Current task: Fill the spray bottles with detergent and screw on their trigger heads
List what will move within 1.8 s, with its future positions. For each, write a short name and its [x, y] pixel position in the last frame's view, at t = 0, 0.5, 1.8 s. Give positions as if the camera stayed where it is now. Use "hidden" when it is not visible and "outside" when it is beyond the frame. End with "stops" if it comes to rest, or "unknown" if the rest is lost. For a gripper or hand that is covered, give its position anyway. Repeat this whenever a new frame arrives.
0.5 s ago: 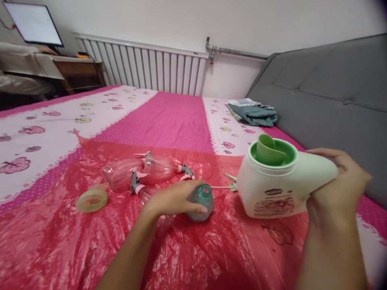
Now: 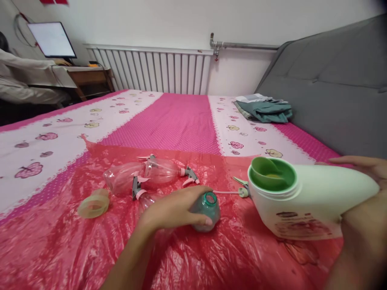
white detergent jug with green spout: [300, 197] [297, 202] [327, 224]

